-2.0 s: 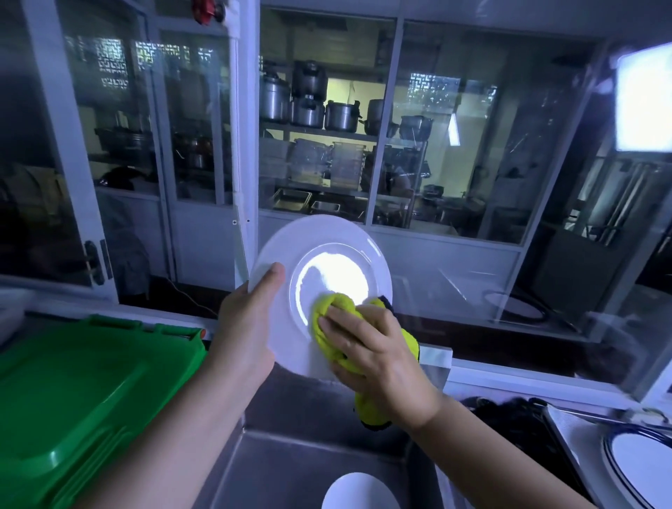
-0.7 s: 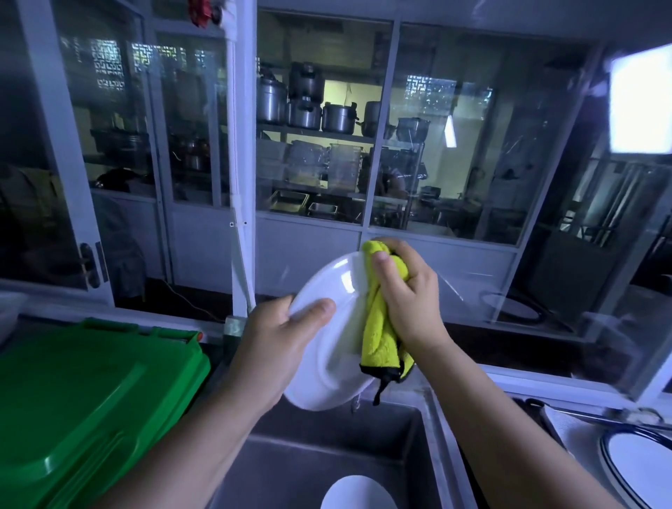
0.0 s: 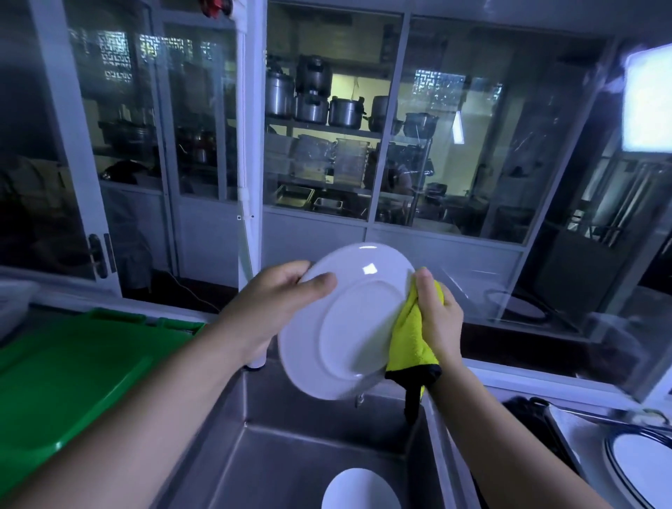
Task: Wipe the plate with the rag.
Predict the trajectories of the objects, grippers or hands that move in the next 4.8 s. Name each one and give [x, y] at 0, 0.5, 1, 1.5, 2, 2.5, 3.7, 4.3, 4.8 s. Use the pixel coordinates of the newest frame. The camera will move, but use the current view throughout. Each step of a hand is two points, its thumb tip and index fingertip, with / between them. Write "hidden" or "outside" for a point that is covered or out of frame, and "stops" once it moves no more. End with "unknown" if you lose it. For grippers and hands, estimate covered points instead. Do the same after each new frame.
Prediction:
yellow rag with black trim: [413, 341] [390, 321] [396, 336] [395, 318] [365, 318] [306, 353] [367, 417] outside outside
white plate: [349, 321] [340, 341] [345, 300] [331, 322] [299, 305] [260, 303] [337, 347] outside outside
left hand: [333, 281]/[333, 293] [354, 300]/[346, 312] [311, 298]/[321, 295] [299, 281]/[306, 294] [257, 272]/[268, 270] [213, 268]/[224, 268] [295, 307]/[305, 310] [607, 457]/[626, 474] outside
right hand: [419, 269]/[410, 291] [361, 271]/[362, 262] [417, 270]/[397, 286] [386, 260]/[383, 258] [337, 294]/[362, 270] [289, 342]/[290, 320] [357, 391]/[365, 360] outside outside

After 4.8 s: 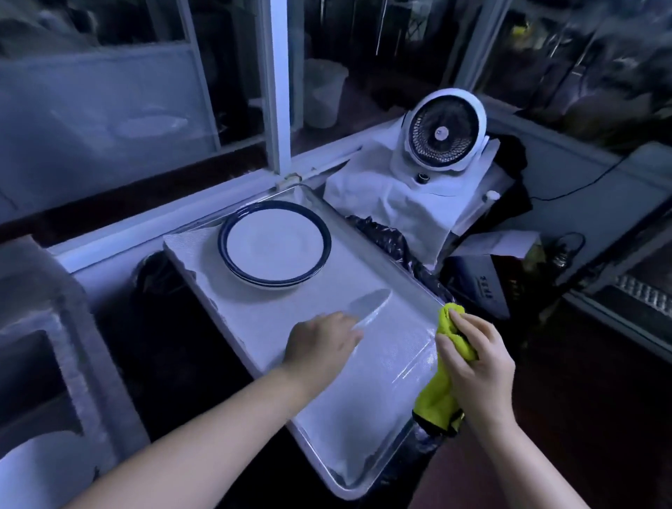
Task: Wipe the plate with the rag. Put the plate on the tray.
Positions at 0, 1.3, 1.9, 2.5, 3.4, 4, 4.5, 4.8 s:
yellow rag with black trim: [444, 376] [355, 345] [390, 374] [14, 444] outside outside outside outside
white plate: [355, 317] [360, 339] [360, 339] [360, 339] [360, 339] [360, 339] hidden hidden
white plate: [44, 474] [44, 474] [44, 474] [44, 474] [33, 497] [23, 497] outside outside
left hand: [358, 331]/[353, 335] [333, 395]/[309, 362] [319, 403]/[300, 372] outside outside outside outside unknown
right hand: [437, 339]/[448, 314] [324, 345]/[317, 318] [367, 371]/[355, 349] outside/[3, 394] outside outside outside outside

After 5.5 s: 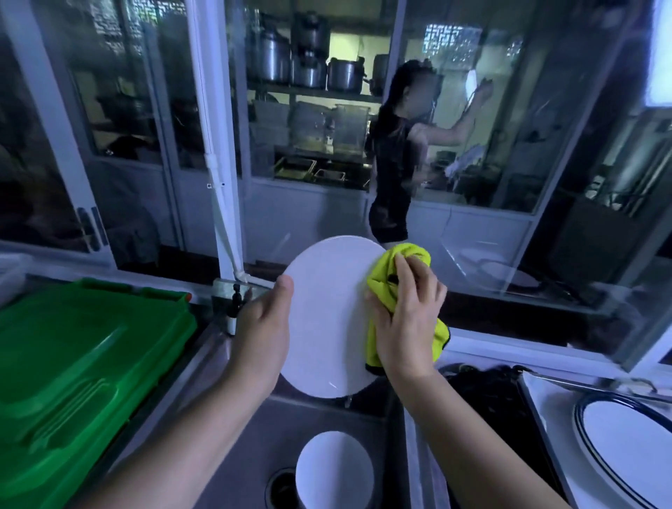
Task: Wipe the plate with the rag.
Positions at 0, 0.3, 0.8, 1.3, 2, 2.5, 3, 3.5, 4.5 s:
yellow rag with black trim: [397, 304] [321, 271] [355, 271] [350, 256] [370, 273] [404, 307] [403, 295] [414, 291] [415, 315]
white plate: [338, 316] [327, 292] [314, 282] [311, 274] [331, 303] [365, 267] [354, 310] [363, 303] [346, 274]
left hand: [281, 276]/[286, 303] [265, 237]/[289, 259] [243, 224]/[245, 277] [248, 219]/[234, 275] [296, 231]/[266, 269] [295, 263]/[318, 269] [311, 238]/[282, 276] [298, 243]/[291, 293] [260, 229]/[287, 248]
right hand: [371, 289]/[399, 258] [274, 280]/[282, 237] [333, 264]/[340, 229] [340, 217]/[356, 177] [338, 241]/[365, 213] [416, 250]/[430, 257] [381, 256]/[412, 229] [372, 260]/[417, 227] [402, 264]/[413, 250]

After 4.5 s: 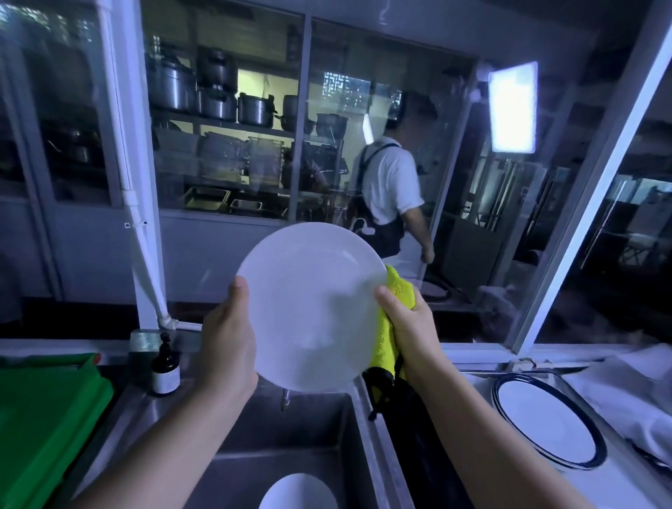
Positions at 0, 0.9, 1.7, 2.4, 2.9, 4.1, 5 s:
yellow rag with black trim: [387, 336] [343, 353] [362, 349] [363, 316] [380, 343] [357, 346] [369, 326]
white plate: [313, 306] [315, 298] [308, 312] [319, 311] [319, 324] [317, 299] [308, 321]
left hand: [234, 272]/[263, 289] [276, 285]/[285, 286] [271, 275]/[280, 285] [301, 285]/[286, 308] [306, 300]/[314, 287] [293, 294]/[301, 294] [282, 282]/[287, 286]
right hand: [373, 292]/[375, 278] [337, 361]/[327, 323] [344, 349]/[341, 317] [369, 258]/[359, 263] [373, 280]/[364, 289] [371, 284]/[357, 289] [361, 287]/[369, 256]

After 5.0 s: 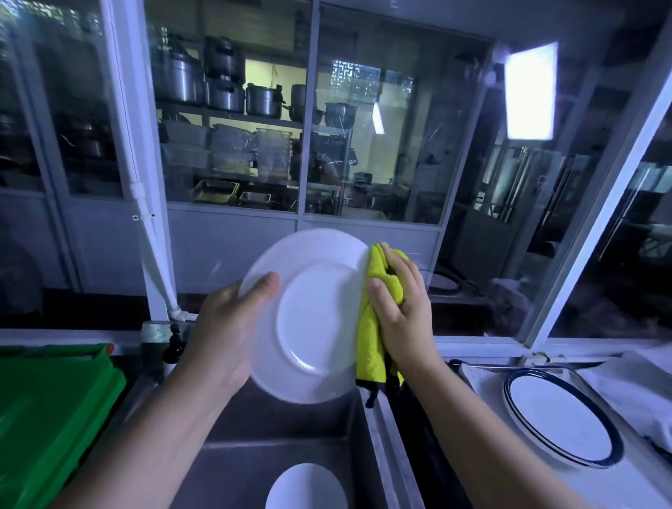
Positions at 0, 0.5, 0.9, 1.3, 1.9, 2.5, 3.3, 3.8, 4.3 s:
yellow rag with black trim: [376, 320] [354, 316] [315, 349] [323, 363] [345, 320] [348, 342] [365, 454] outside outside
white plate: [313, 315] [309, 322] [295, 306] [294, 297] [296, 337] [281, 290] [340, 340] [524, 460] outside
left hand: [285, 275]/[291, 279] [273, 285]/[283, 285] [245, 271]/[268, 284] [241, 283]/[272, 290] [281, 301]/[288, 311] [226, 282]/[241, 276] [294, 319]/[306, 309] [525, 433]/[519, 449] outside
right hand: [367, 281]/[377, 248] [318, 290]/[339, 246] [277, 353]/[275, 312] [291, 364]/[289, 330] [317, 283]/[322, 244] [343, 284]/[342, 288] [376, 392]/[372, 402] outside outside

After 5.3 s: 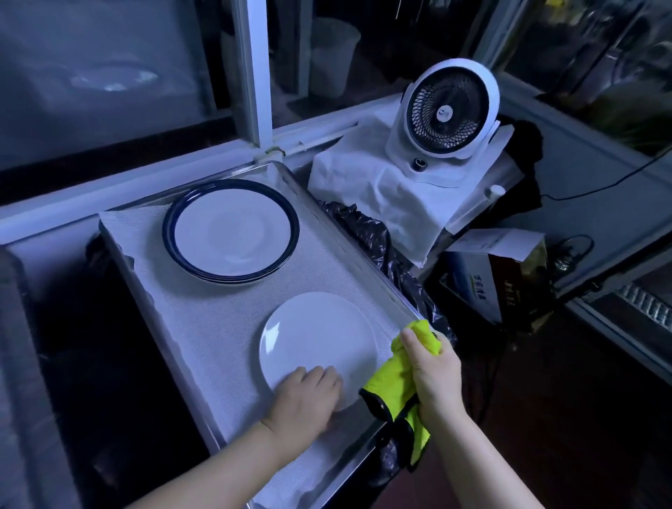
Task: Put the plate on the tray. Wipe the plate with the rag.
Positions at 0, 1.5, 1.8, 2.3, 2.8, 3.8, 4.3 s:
yellow rag with black trim: [400, 386] [309, 341] [349, 346] [306, 402] outside outside outside
left hand: [320, 440]/[321, 408] [289, 449]/[251, 360] [285, 451]/[249, 364] [211, 425]/[205, 363] outside outside outside
right hand: [403, 330]/[408, 335] [282, 340]/[280, 297] [324, 339]/[338, 298] [285, 430]/[272, 376] outside outside outside

